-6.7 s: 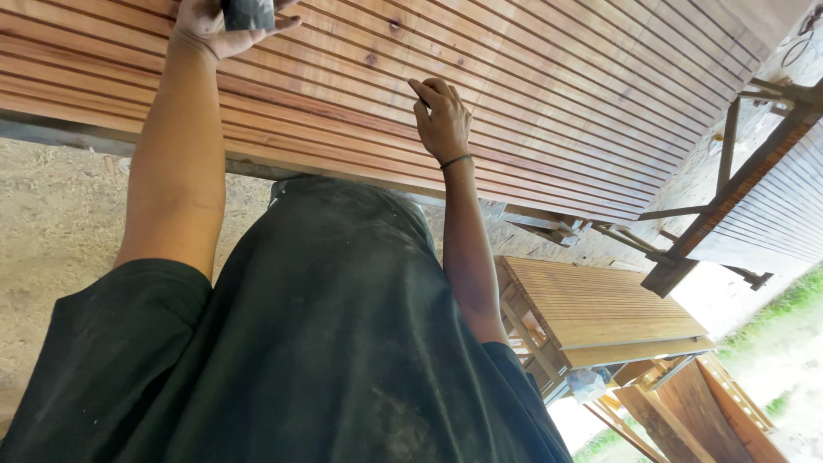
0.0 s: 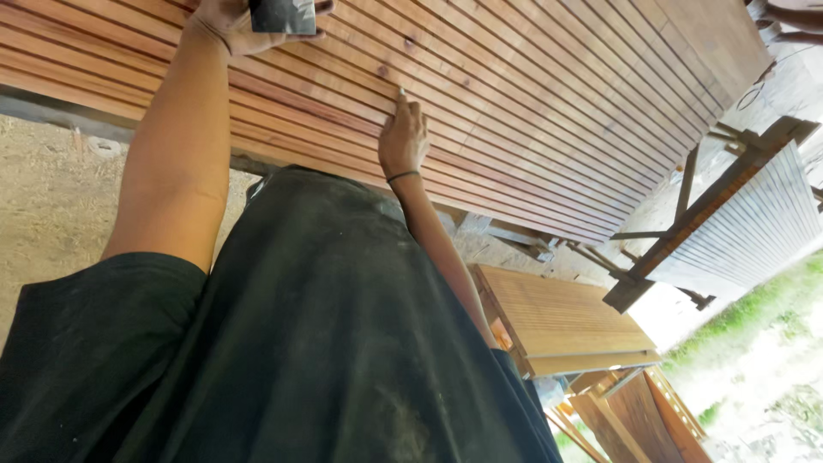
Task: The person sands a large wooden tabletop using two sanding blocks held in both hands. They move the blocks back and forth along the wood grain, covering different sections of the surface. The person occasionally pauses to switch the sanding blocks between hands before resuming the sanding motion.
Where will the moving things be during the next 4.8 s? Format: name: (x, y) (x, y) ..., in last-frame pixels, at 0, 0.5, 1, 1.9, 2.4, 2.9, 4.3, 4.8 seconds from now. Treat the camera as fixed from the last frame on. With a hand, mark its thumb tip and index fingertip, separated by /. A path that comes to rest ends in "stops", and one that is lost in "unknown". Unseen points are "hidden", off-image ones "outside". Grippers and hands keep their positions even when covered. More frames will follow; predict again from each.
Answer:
wide metal scraper plate with putty: hidden hidden outside (400, 133) (405, 144) outside (304, 31) (296, 32)
small metal putty scraper: (403, 100) (417, 106) (367, 104) (448, 212) (467, 213) (440, 113) (418, 89) (422, 82)
right hand: (391, 112)/(400, 87) (417, 115)/(419, 98) (363, 117)/(358, 88) (453, 234)/(442, 206) (443, 233)/(435, 207) (438, 120)/(429, 95) (416, 95)/(413, 80) (426, 83)/(415, 77)

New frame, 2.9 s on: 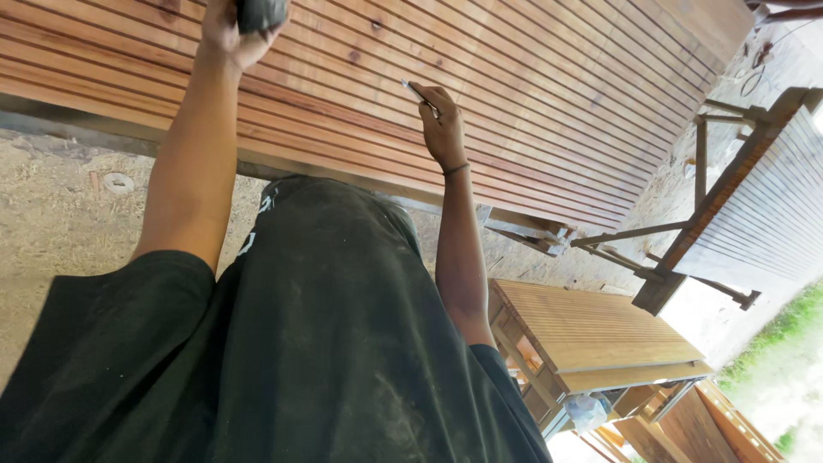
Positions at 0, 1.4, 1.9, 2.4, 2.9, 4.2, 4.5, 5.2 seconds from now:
wide metal scraper plate with putty: (261, 12) (297, 36) (291, 37) (288, 34) (291, 35) (293, 25) stops
small metal putty scraper: (422, 99) (404, 87) (406, 80) (404, 73) (414, 94) (415, 67) stops
left hand: outside (285, 6)/(315, 10) (278, 11)/(308, 15) (280, 10)/(311, 12) (280, 8)/(309, 13) (284, 1)/(314, 4) outside/(313, 2) outside/(321, 3)
right hand: (421, 105)/(410, 84) (402, 92)/(399, 79) (410, 80)/(400, 77) (406, 79)/(398, 75) (414, 98)/(411, 76) (416, 73)/(408, 55) (416, 72)/(407, 55) (416, 75)/(408, 62)

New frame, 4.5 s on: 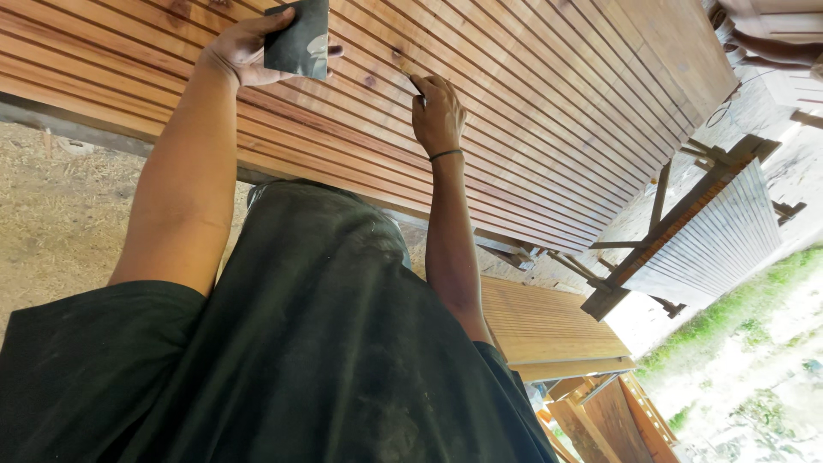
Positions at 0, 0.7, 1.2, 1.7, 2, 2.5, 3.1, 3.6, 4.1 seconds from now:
wide metal scraper plate with putty: (297, 37) (299, 40) (293, 46) (292, 38) (288, 39) (310, 55) (413, 180) (398, 212) (353, 112)
small metal putty scraper: (419, 90) (413, 82) (425, 87) (414, 78) (411, 77) (446, 133) (455, 249) (469, 274) (411, 212)
left hand: (290, 12)/(320, 16) (293, 12)/(328, 16) (283, 16)/(316, 19) (283, 7)/(314, 11) (279, 12)/(312, 15) (301, 19)/(327, 20) (405, 159)/(411, 161) (402, 202)/(375, 210) (327, 80)/(334, 97)
right hand: (420, 95)/(412, 77) (418, 95)/(411, 80) (431, 88)/(419, 78) (422, 83)/(411, 72) (422, 78)/(411, 70) (452, 139)/(450, 108) (449, 266)/(447, 242) (452, 281)/(444, 268) (408, 220)/(392, 205)

